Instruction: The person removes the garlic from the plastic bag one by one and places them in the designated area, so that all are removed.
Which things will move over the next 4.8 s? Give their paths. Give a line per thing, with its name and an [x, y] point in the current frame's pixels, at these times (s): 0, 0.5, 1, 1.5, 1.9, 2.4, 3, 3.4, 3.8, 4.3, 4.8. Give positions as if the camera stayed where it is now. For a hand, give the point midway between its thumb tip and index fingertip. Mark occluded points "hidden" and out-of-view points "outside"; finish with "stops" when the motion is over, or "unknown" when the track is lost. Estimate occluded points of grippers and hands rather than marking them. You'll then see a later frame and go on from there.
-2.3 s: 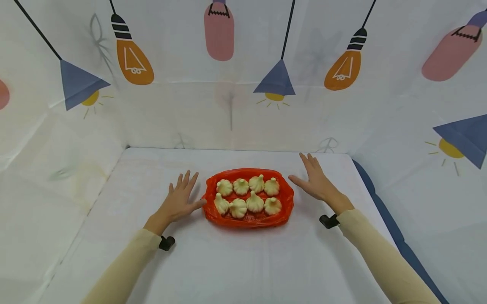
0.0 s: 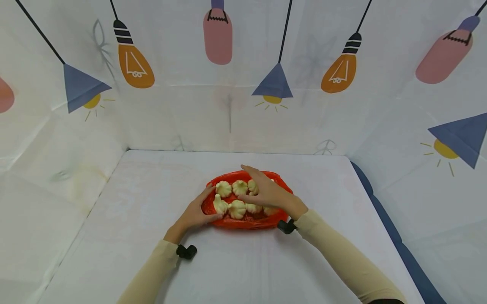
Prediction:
right hand: [240, 183] [232, 186] [225, 186] [223, 181] [222, 186] [222, 186] [221, 188] [221, 188] [220, 189] [221, 190] [223, 186]

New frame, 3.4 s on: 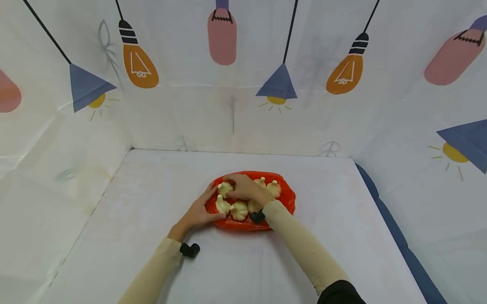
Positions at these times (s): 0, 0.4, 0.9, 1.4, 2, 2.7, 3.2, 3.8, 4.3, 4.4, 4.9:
white garlic bulb: [225, 190] [225, 189] [226, 189] [226, 186] [232, 178] [258, 166] [279, 165] [295, 177] [302, 182] stops
right hand: [223, 189] [223, 190] [223, 191] [225, 187] [232, 179] [262, 166] [283, 165] [300, 178] [307, 183] stops

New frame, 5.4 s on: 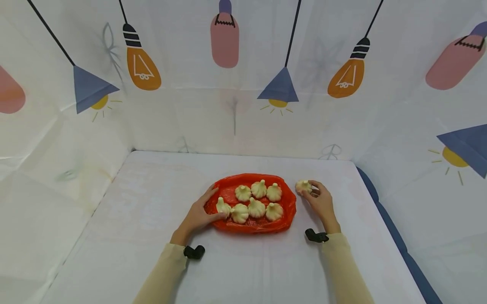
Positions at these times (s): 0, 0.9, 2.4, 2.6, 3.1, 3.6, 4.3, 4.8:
right hand: [308, 187] [307, 186] [272, 176] [260, 180] [233, 191] [223, 201] [218, 208] [219, 207]

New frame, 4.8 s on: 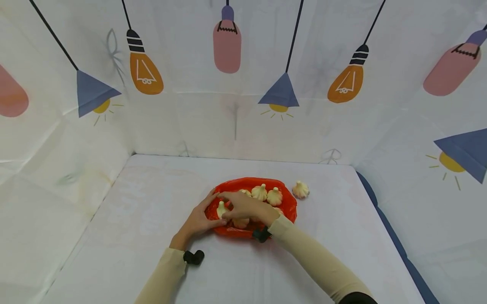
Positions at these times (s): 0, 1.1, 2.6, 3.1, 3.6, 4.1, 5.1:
white garlic bulb: [223, 211] [224, 213] [226, 198] [236, 189] [262, 173] [289, 169] [319, 179]
right hand: [220, 211] [225, 220] [227, 201] [239, 190] [265, 175] [293, 171] [326, 181]

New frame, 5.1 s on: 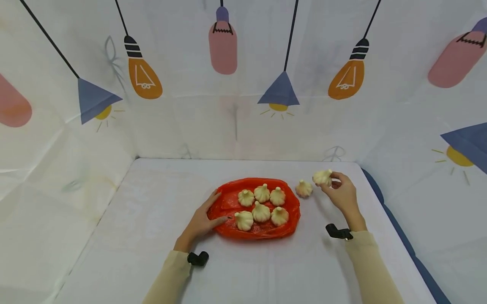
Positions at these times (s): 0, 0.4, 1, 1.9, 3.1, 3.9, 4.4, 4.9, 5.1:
white garlic bulb: [322, 178] [324, 184] [323, 190] stops
right hand: [329, 180] [332, 186] [328, 191] [326, 190] [326, 171] [285, 176] [262, 184] [242, 201] [239, 206]

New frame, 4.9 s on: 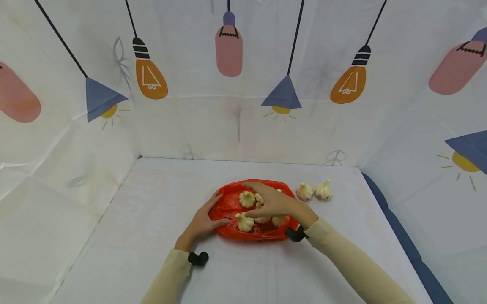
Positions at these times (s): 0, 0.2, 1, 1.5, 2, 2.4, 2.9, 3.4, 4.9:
white garlic bulb: [245, 222] [245, 222] [245, 222] [245, 222] [244, 222] [243, 219] [244, 210] [254, 194] [334, 176]
right hand: [244, 201] [240, 207] [238, 217] [238, 221] [239, 225] [239, 222] [240, 212] [251, 194] [340, 172]

